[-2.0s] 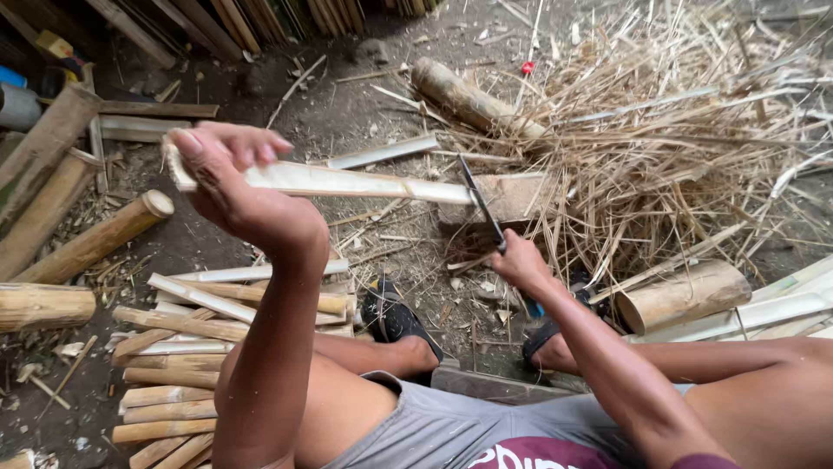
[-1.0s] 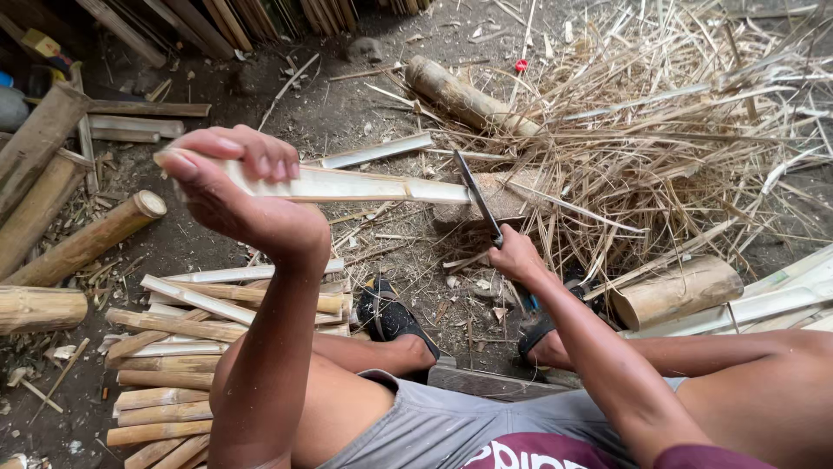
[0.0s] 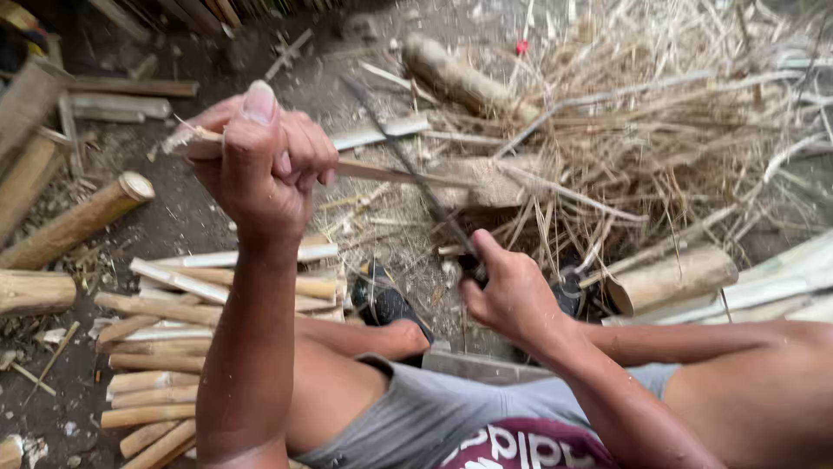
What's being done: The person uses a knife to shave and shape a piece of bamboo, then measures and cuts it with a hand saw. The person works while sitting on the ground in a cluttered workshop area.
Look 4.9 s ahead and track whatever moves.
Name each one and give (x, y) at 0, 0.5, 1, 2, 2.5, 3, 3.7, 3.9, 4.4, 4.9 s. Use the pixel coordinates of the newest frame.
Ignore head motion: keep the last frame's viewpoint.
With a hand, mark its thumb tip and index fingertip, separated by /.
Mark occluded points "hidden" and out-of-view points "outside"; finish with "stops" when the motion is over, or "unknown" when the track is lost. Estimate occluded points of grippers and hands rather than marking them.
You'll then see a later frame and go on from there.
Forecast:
machete with blue-tipped handle: (445, 218) (498, 232) (454, 202) (454, 199) (488, 209) (349, 247) (366, 222) (387, 202) (448, 180) (454, 195)
split bamboo slat: (349, 168) (326, 155) (372, 147) (329, 132) (260, 117) (169, 264) (180, 331) stops
split bamboo slat: (349, 138) (349, 138) (349, 138) (349, 138) (349, 138) (349, 138) (349, 138) (349, 138) (243, 76) (323, 69)
left hand: (256, 110)/(272, 176) (222, 103)/(246, 130) (348, 108)/(329, 117) (246, 78)/(211, 75) (341, 95)/(327, 107) (160, 242)/(136, 247) (295, 244)/(280, 237) (336, 194)/(334, 182) (357, 133)/(361, 132) outside
right hand: (476, 278)/(481, 258) (509, 264)/(515, 246) (478, 267)/(487, 261) (479, 256)/(479, 233) (491, 238)/(497, 223) (368, 276)/(375, 267) (371, 244)/(378, 242) (390, 225)/(396, 224) (432, 215)/(440, 212) (445, 233)/(454, 222)

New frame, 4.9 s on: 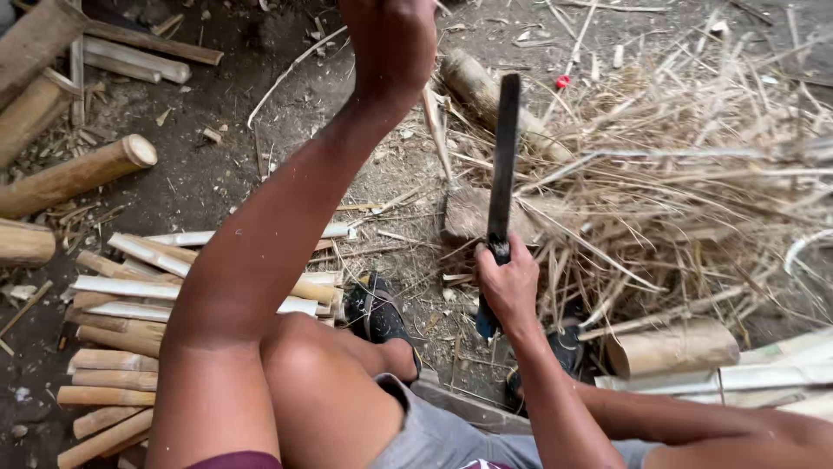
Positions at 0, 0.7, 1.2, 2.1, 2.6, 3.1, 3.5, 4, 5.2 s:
machete with blue-tipped handle: (498, 215) (441, 290) (471, 258) (482, 259) (507, 256) (442, 273) (461, 292) (472, 266) (528, 266)
split bamboo slat: (427, 91) (434, 398) (441, 381) (408, 357) (329, 302) (399, 418) (446, 410) (438, 368) (412, 278)
left hand: outside (353, 283)/(358, 270) (326, 311)/(343, 295) (264, 279)/(299, 273) (187, 211)/(251, 209) (343, 310)/(331, 302) (357, 339)/(316, 346) (330, 325)/(291, 327) (194, 241)/(292, 256)
right hand: (484, 252)/(492, 242) (476, 349)/(489, 331) (475, 325)/(488, 318) (487, 291)/(498, 279) (505, 282)/(516, 267) (467, 338)/(480, 324) (473, 340)/(484, 320) (476, 325)/(489, 308) (525, 293)/(534, 277)

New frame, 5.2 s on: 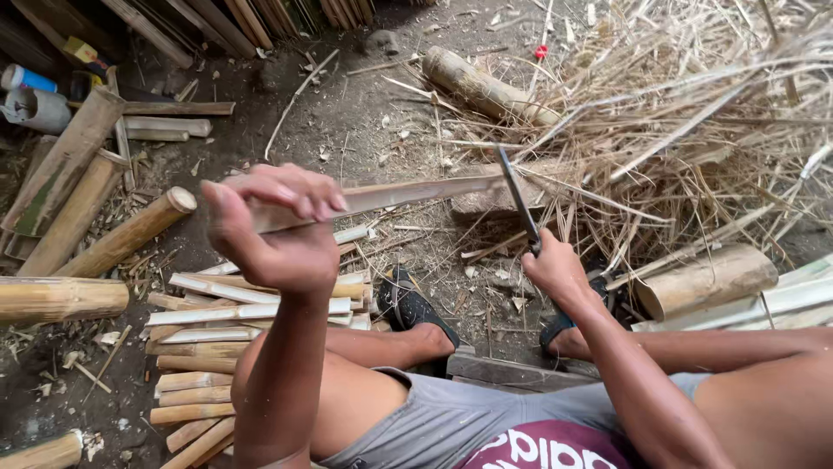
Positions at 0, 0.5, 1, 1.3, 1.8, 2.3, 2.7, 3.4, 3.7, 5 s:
machete with blue-tipped handle: (530, 229) (476, 245) (457, 253) (539, 230) (506, 210) (515, 217) (533, 225) (485, 239) (523, 216) (526, 210)
split bamboo slat: (371, 198) (418, 214) (391, 208) (392, 219) (378, 198) (357, 196) (361, 192) (390, 198) (372, 166) (379, 148)
left hand: (205, 198)/(283, 208) (298, 220)/(344, 247) (243, 209)/(298, 242) (214, 196)/(277, 227) (204, 191)/(285, 219) (155, 175)/(237, 197) (225, 155)/(267, 163) (357, 202)/(314, 186) (306, 153)/(281, 153) (314, 132)/(293, 145)
right hand: (531, 255)/(539, 239) (497, 303)/(508, 286) (500, 291)/(501, 274) (548, 252)/(552, 231) (510, 253)/(513, 240) (518, 239)/(526, 228) (534, 251)/(541, 237) (502, 287)/(510, 268) (532, 248)/(534, 225) (532, 238)/(534, 233)

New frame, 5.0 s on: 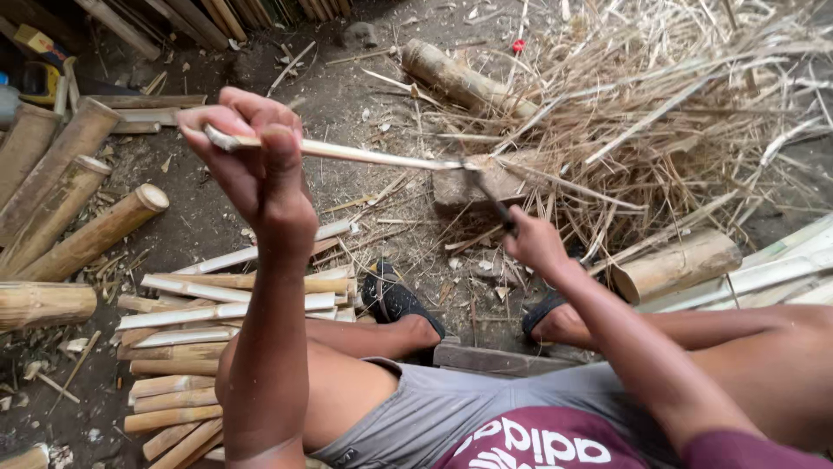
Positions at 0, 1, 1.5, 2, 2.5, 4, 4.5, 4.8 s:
machete with blue-tipped handle: (501, 211) (474, 199) (466, 203) (515, 223) (584, 203) (464, 212) (423, 242) (445, 218)
split bamboo slat: (349, 154) (354, 157) (330, 158) (365, 153) (417, 235) (332, 181) (340, 191) (325, 193)
left hand: (277, 138)/(256, 152) (302, 127)/(273, 152) (220, 112)/(209, 142) (232, 141)/(250, 146) (442, 208)/(450, 203) (215, 164)/(256, 176) (236, 180)/(265, 202) (182, 177)/(232, 199)
right hand: (508, 239)/(510, 234) (488, 251)/(486, 237) (479, 237)/(482, 228) (521, 247)/(528, 229) (575, 230)/(583, 220) (476, 248)/(474, 234) (438, 250)/(443, 239) (456, 246)/(458, 239)

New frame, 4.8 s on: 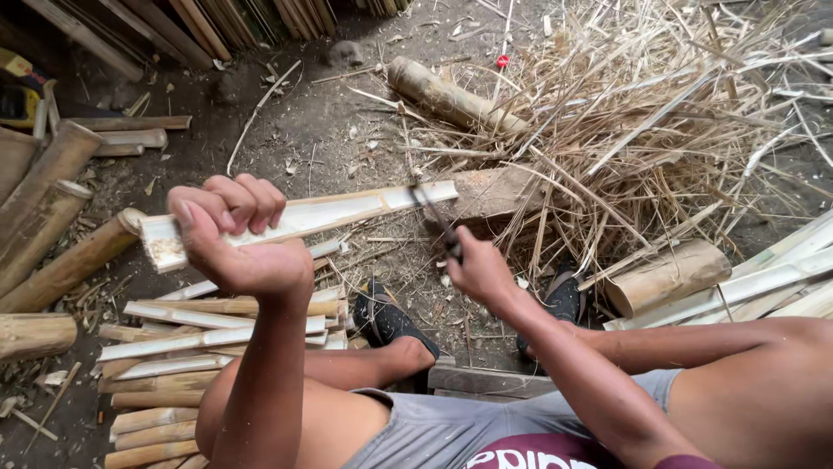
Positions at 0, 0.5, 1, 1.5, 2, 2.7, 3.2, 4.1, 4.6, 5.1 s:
machete with blue-tipped handle: (444, 229) (473, 239) (450, 241) (496, 235) (459, 229) (499, 220) (447, 236) (491, 215) (477, 216) (442, 222)
split bamboo slat: (319, 214) (322, 202) (354, 208) (333, 200) (324, 187) (318, 191) (321, 189) (325, 159) (336, 155) (356, 158)
left hand: (170, 202)/(223, 221) (170, 204)/(219, 190) (254, 196)/(292, 215) (210, 162)/(247, 210) (193, 157)/(224, 200) (199, 160)/(227, 196) (195, 154)/(229, 189) (285, 139)/(268, 153) (303, 138)/(282, 147) (327, 140)/(305, 153)
right hand: (455, 258)/(457, 251) (483, 260)/(489, 252) (464, 288)/(469, 270) (501, 267)/(506, 247) (470, 264)/(476, 257) (503, 250)/(507, 239) (452, 251)/(458, 240) (500, 244)/(501, 232) (491, 248)/(492, 243) (463, 273)/(475, 271)

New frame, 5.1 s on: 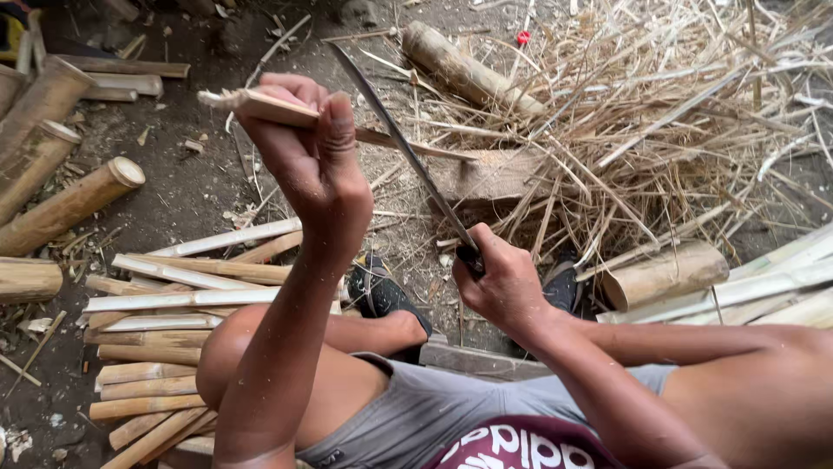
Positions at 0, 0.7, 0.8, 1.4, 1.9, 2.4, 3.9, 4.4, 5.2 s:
machete with blue-tipped handle: (442, 208) (487, 218) (478, 216) (337, 267) (362, 234) (339, 198) stops
split bamboo slat: (364, 134) (277, 147) (278, 156) (194, 313) (188, 321) stops
split bamboo slat: (247, 234) (247, 234) (247, 234) (247, 234) (227, 250) (186, 296) hidden hidden hidden
wooden club mallet: (469, 70) (469, 70) (469, 70) (469, 70) (469, 70) (469, 70) outside outside outside
left hand: (340, 111)/(315, 124) (374, 145)/(367, 142) (364, 153)/(364, 149) (205, 303)/(175, 325) (258, 252)/(248, 244) (232, 292)/(227, 297) (473, 136)/(470, 115) (401, 126)/(400, 118) (354, 91)/(344, 81)
right hand: (464, 260)/(476, 259) (486, 243)/(491, 230) (474, 239)/(482, 234) (337, 284)/(342, 270) (353, 241)/(350, 227) (277, 293)/(262, 273) (518, 122)/(508, 121) (454, 98)/(468, 62) (356, 6)/outside

